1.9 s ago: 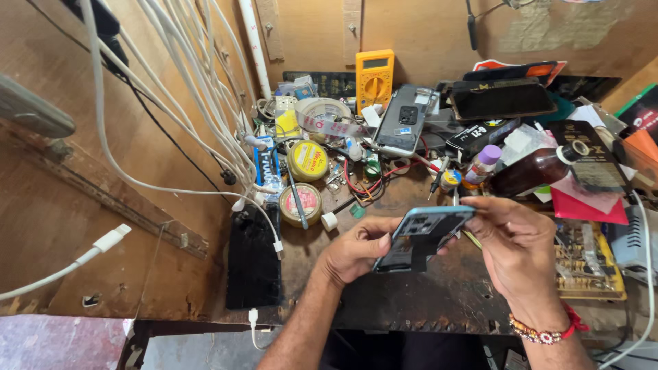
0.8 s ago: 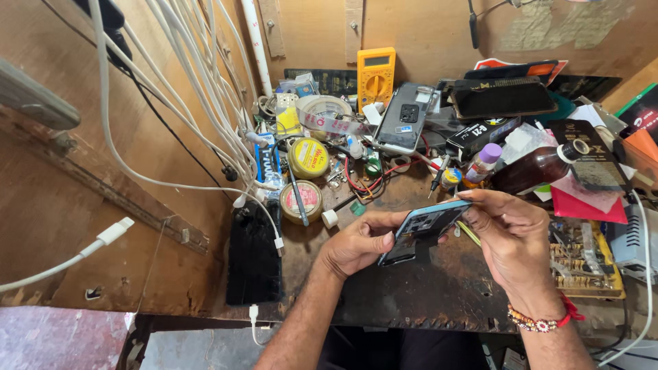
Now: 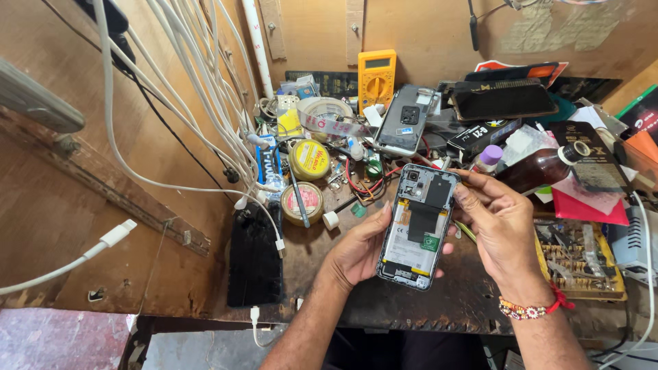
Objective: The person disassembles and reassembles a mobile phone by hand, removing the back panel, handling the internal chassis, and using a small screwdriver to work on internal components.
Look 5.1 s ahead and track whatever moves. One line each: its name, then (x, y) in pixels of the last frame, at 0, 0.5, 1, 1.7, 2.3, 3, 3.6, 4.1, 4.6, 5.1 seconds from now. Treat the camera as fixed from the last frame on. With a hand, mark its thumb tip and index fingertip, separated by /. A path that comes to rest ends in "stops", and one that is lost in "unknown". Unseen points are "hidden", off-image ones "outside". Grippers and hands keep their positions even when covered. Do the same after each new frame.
light blue phone with exposed internals: (417, 226) (414, 226) (411, 226) (414, 231) (414, 229) (415, 229) (415, 230) (414, 230) (411, 224) (415, 213)
right hand: (461, 190)/(455, 172) (456, 190)/(446, 175) (453, 192)/(445, 178) (440, 184)/(440, 180) (458, 175)/(445, 175) (459, 188)/(448, 181) (455, 191)/(450, 183) (449, 187)/(445, 181) (458, 186)/(452, 176) (442, 238)/(443, 234)

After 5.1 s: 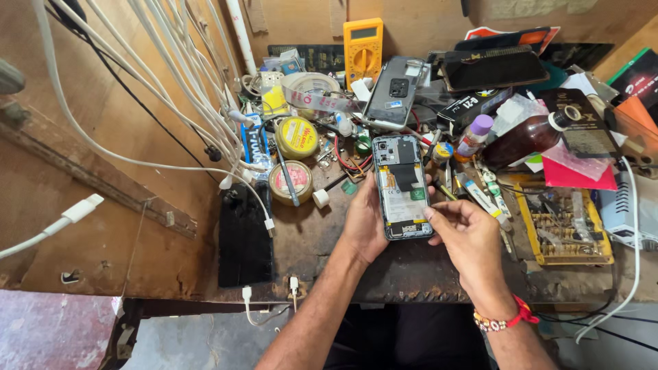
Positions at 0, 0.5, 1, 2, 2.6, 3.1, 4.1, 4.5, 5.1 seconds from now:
light blue phone with exposed internals: (402, 187) (407, 193) (413, 184) (414, 160) (419, 163) (414, 168) (418, 184) stops
flat metal pry tool: (480, 196) (480, 196) (480, 196) (480, 196) (480, 196) (474, 184) (434, 155) stops
left hand: (369, 169)/(413, 164) (377, 169)/(403, 171) (415, 152)/(407, 156) (446, 175)/(397, 112) (431, 189)/(404, 116) (430, 196)/(399, 121) (432, 212)/(400, 138) (429, 212)/(398, 139) (434, 212)/(404, 139)
right hand: (429, 211)/(430, 208) (434, 212)/(436, 209) (437, 210)/(439, 200) (425, 206)/(432, 196) (429, 213)/(436, 207) (473, 185)/(482, 177) (437, 156)/(435, 143) (432, 158)/(428, 143) (434, 156)/(434, 144)

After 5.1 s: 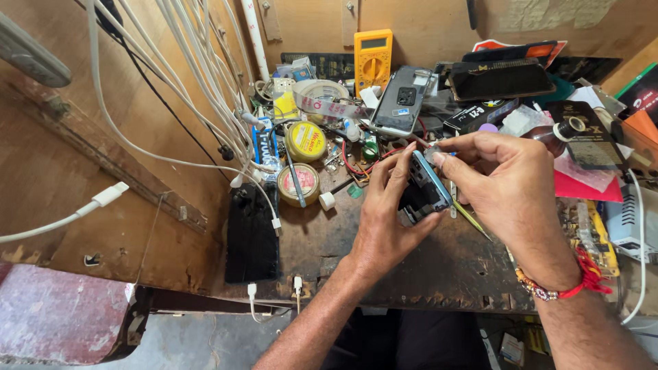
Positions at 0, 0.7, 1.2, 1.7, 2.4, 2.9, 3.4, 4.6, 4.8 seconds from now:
light blue phone with exposed internals: (426, 187) (424, 180) (426, 179) (430, 177) (436, 181) (435, 176) (433, 174) (402, 204) (400, 204)
flat metal pry tool: (436, 157) (446, 171) (451, 170) (474, 178) (480, 199) (463, 171) (485, 182) (462, 198) (444, 196)
left hand: (438, 215)/(410, 142) (435, 212)/(411, 135) (435, 214)/(422, 132) (438, 213)/(422, 130) (447, 218)/(437, 134) (444, 209)/(431, 128) (441, 203)/(421, 129) (423, 205)/(384, 152) (408, 193)/(387, 149)
right hand: (438, 159)/(438, 148) (446, 170)/(443, 162) (452, 170)/(448, 162) (451, 169)/(456, 157) (471, 180)/(460, 173) (462, 171)/(462, 161) (467, 163)/(458, 159) (450, 173)/(441, 174) (435, 205)/(432, 192)

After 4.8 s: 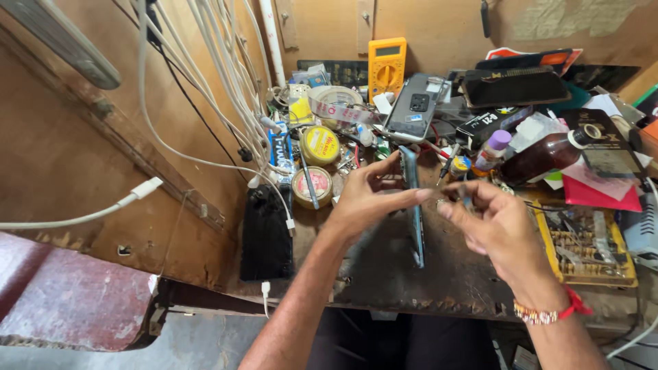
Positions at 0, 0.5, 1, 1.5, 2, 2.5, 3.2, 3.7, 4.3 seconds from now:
light blue phone with exposed internals: (413, 208) (404, 210) (409, 208) (415, 208) (420, 205) (424, 202) (421, 190) (427, 185) (424, 184)
flat metal pry tool: (458, 200) (460, 209) (458, 235) (462, 235) (465, 225) (468, 217) (468, 191) (441, 157) (437, 152)
left hand: (422, 197)/(403, 155) (396, 212)/(403, 168) (405, 230)/(404, 161) (418, 229)/(413, 156) (422, 202)/(405, 149) (427, 192)/(405, 155) (436, 192)/(391, 134) (440, 189)/(400, 133) (438, 181)/(397, 131)
right hand: (448, 210)/(446, 197) (435, 209)/(443, 190) (413, 253)/(432, 200) (423, 252)/(437, 206) (435, 234)/(432, 203) (442, 222)/(436, 200) (489, 176)/(451, 179) (444, 161)/(444, 148) (439, 155)/(439, 142)

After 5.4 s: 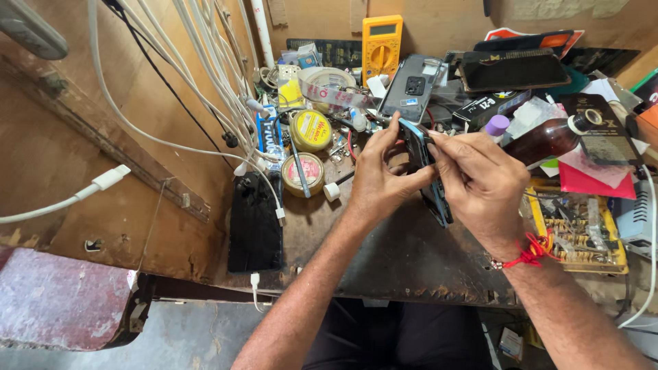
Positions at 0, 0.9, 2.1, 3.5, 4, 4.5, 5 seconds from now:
light blue phone with exposed internals: (425, 170) (424, 145) (429, 149) stops
flat metal pry tool: (430, 138) (472, 161) (460, 146) (459, 140) (451, 127) (447, 125) (456, 137)
left hand: (433, 170)/(395, 113) (433, 170)/(413, 93) (435, 176)/(421, 100) (438, 184)/(418, 103) stops
right hand: (434, 146)/(436, 133) (462, 141)/(457, 132) (459, 146)/(457, 139) (459, 140)/(462, 121) (449, 127)/(453, 109) (445, 123)/(448, 109) (457, 138)/(458, 126)

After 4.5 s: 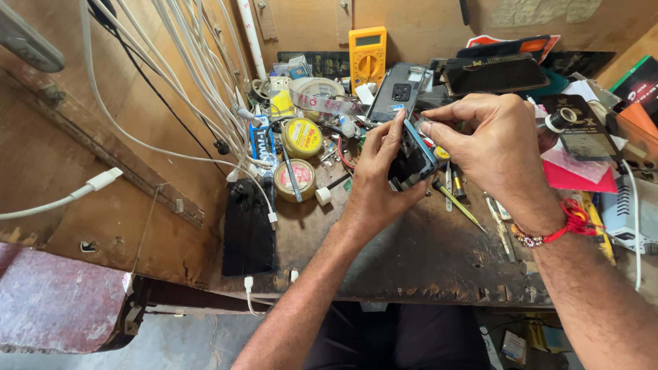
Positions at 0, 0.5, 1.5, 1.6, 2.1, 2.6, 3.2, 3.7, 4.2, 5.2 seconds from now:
light blue phone with exposed internals: (413, 157) (415, 154) (417, 155) (417, 155) (419, 154) (418, 152) (428, 151) (430, 175) (422, 193) (396, 214)
flat metal pry tool: (426, 127) (435, 139) (445, 142) (446, 141) (466, 166) (443, 140) (474, 152) (460, 163) (452, 186) (462, 190)
left hand: (426, 180)/(400, 106) (425, 181)/(401, 106) (429, 181)/(405, 105) (430, 183)/(405, 106) (430, 184)/(411, 107) (428, 185)/(409, 103) (433, 184)/(408, 106) (437, 206)/(409, 135) (425, 216)/(403, 166) (418, 219)/(402, 169)
right hand: (424, 126)/(426, 112) (435, 139)/(436, 128) (439, 142)/(439, 127) (437, 140)/(439, 125) (445, 145)/(436, 143) (438, 139)/(438, 127) (454, 134)/(445, 130) (455, 151)/(447, 157) (446, 173)/(438, 174) (448, 176)/(443, 179)

